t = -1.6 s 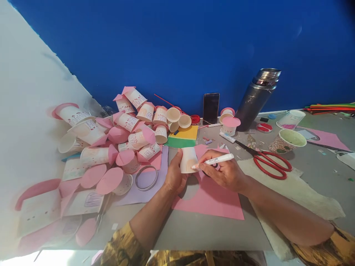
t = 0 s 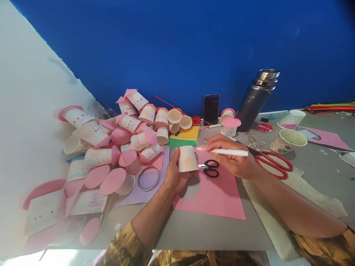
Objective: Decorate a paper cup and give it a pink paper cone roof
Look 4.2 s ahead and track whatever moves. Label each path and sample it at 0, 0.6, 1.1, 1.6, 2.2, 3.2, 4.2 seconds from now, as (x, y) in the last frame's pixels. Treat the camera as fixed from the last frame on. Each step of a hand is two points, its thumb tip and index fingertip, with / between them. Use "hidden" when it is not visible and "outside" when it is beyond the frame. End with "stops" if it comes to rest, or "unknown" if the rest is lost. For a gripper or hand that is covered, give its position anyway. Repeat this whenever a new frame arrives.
white paper cup: (187, 159) (186, 156) (188, 159) (191, 162) (193, 164) stops
white marker pen: (224, 151) (216, 144) (222, 141) (220, 155) (221, 152) (218, 156) (225, 152)
left hand: (178, 147)/(192, 151) (178, 147)/(190, 148) (180, 149)/(192, 150) (184, 152)/(193, 153) (188, 152)/(193, 152) (188, 152)/(194, 152) (187, 153)/(199, 153)
right hand: (211, 153)/(205, 153) (217, 150)/(208, 148) (214, 140)/(210, 142) (206, 156)/(204, 156) (208, 152)/(205, 151) (205, 155)/(204, 158) (211, 152)/(210, 153)

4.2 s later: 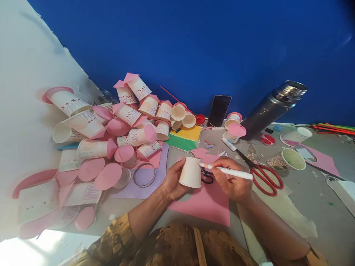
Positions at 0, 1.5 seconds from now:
white marker pen: (227, 171) (222, 182)
right hand: (213, 168)/(212, 169) (208, 176)/(204, 178)

